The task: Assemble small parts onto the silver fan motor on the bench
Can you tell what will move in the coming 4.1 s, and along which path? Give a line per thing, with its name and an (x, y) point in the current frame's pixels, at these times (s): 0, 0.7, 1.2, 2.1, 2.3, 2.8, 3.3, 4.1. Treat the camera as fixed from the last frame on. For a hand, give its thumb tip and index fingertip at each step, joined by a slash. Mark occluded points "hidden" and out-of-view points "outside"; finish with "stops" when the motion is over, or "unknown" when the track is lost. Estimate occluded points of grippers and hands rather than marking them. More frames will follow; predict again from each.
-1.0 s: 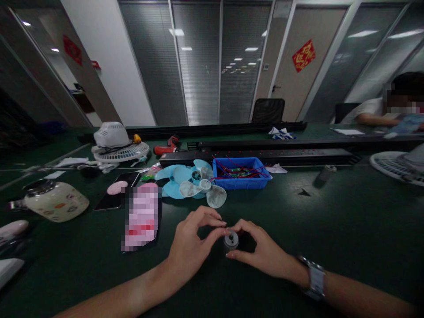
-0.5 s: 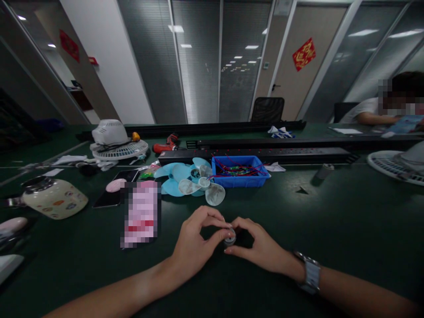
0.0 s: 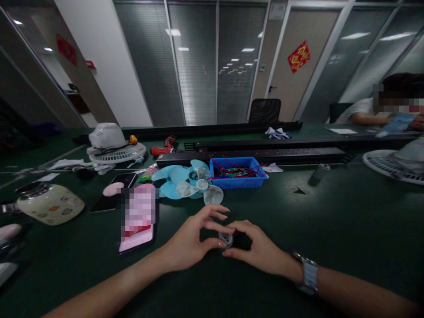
left hand: (226, 245)/(229, 212) (229, 237)/(229, 222) (197, 237)/(199, 229) (224, 230)/(222, 221) (225, 232)/(221, 223) (228, 237)/(229, 231) (234, 243)/(231, 224) (233, 242)/(232, 227)

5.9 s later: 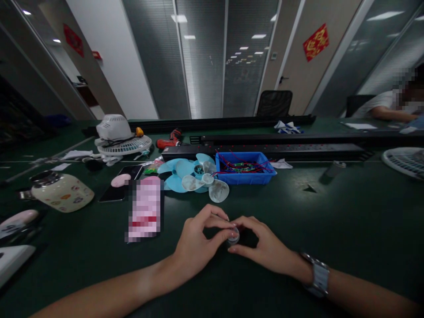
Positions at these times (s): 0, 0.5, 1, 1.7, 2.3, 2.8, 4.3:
left hand: (233, 230)/(230, 222) (234, 234)/(232, 218) (236, 251)/(229, 216) (233, 250)/(230, 219) (233, 251)/(237, 230) (234, 251)/(238, 226) (234, 253)/(237, 227)
right hand: (228, 251)/(228, 234) (229, 252)/(228, 233) (239, 233)/(230, 219) (250, 227)/(249, 221) (240, 233)/(239, 225) (230, 240)/(232, 230) (234, 234)/(234, 230)

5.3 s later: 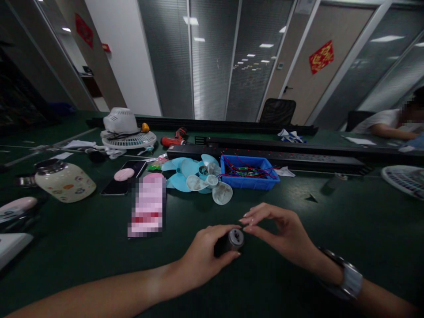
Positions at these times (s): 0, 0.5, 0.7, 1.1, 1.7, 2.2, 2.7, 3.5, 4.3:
right hand: (247, 231)/(249, 225) (260, 246)/(255, 234) (261, 246)/(256, 236) (241, 240)/(236, 237) (241, 244)/(238, 236) (245, 232)/(240, 231) (264, 243)/(258, 233) (236, 235)/(235, 233) (236, 243)/(235, 232)

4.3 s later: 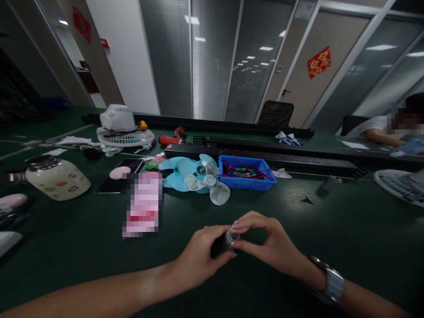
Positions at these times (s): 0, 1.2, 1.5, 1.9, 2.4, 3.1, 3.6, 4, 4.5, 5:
right hand: (233, 244)/(232, 232) (251, 239)/(249, 231) (232, 244)/(230, 236) (232, 240)/(229, 233) (235, 248)/(234, 234) (246, 232)/(246, 224) (261, 251)/(259, 240) (261, 246)/(259, 239) (231, 242)/(230, 231) (236, 247)/(237, 236)

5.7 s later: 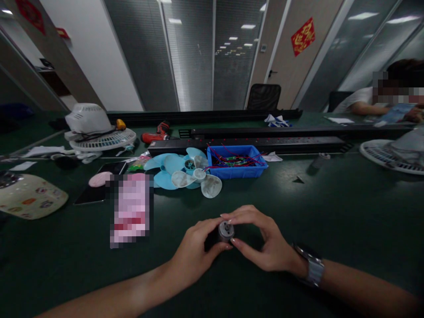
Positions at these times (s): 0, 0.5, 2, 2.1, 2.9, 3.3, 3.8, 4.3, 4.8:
right hand: (236, 241)/(228, 222) (238, 238)/(236, 221) (225, 232)/(220, 226) (226, 232)/(222, 228) (259, 225)/(253, 221) (255, 224)/(250, 220) (226, 227)/(220, 227) (228, 232)/(227, 231) (233, 223)/(227, 220)

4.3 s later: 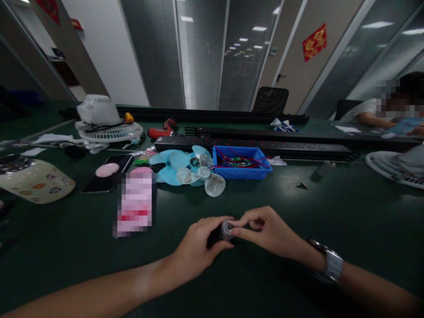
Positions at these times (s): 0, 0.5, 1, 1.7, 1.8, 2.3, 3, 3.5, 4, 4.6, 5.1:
right hand: (231, 231)/(229, 230) (237, 222)/(230, 219) (261, 233)/(254, 227) (232, 229)/(226, 222) (227, 231)/(221, 225) (229, 232)/(226, 229) (232, 233)/(222, 221) (229, 231)/(223, 220) (256, 232)/(254, 224) (254, 230)/(251, 224) (226, 227)/(222, 223)

